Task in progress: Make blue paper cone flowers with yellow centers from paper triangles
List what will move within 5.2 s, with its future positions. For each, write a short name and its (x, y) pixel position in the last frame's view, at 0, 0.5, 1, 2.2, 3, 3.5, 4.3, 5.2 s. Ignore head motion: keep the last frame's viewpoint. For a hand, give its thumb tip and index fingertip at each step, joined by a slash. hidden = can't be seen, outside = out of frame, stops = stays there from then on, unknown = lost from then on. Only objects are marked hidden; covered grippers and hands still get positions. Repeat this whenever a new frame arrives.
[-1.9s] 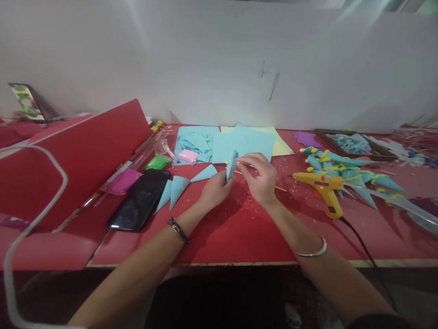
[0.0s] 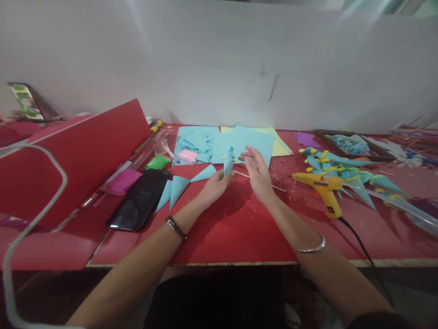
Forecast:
blue paper cone flower with yellow trim: (229, 162) (221, 158) (217, 159) (222, 160) (235, 166) (240, 168) (238, 172) (234, 173)
left hand: (235, 173)/(233, 182) (231, 166)/(227, 180) (230, 167)/(225, 177) (233, 168)/(227, 185) (237, 180)/(229, 188) (238, 175)/(241, 184) (241, 175)/(237, 187) (237, 168)/(237, 182)
right hand: (245, 157)/(243, 148) (232, 170)/(228, 169) (234, 168)/(227, 166) (246, 157)/(242, 161) (257, 152)/(254, 157) (252, 154)/(251, 158) (259, 152)/(252, 151) (240, 163)/(235, 162)

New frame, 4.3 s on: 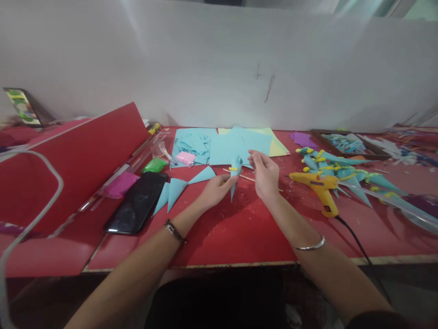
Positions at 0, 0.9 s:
right hand: (255, 153)/(249, 152) (237, 165)/(231, 163)

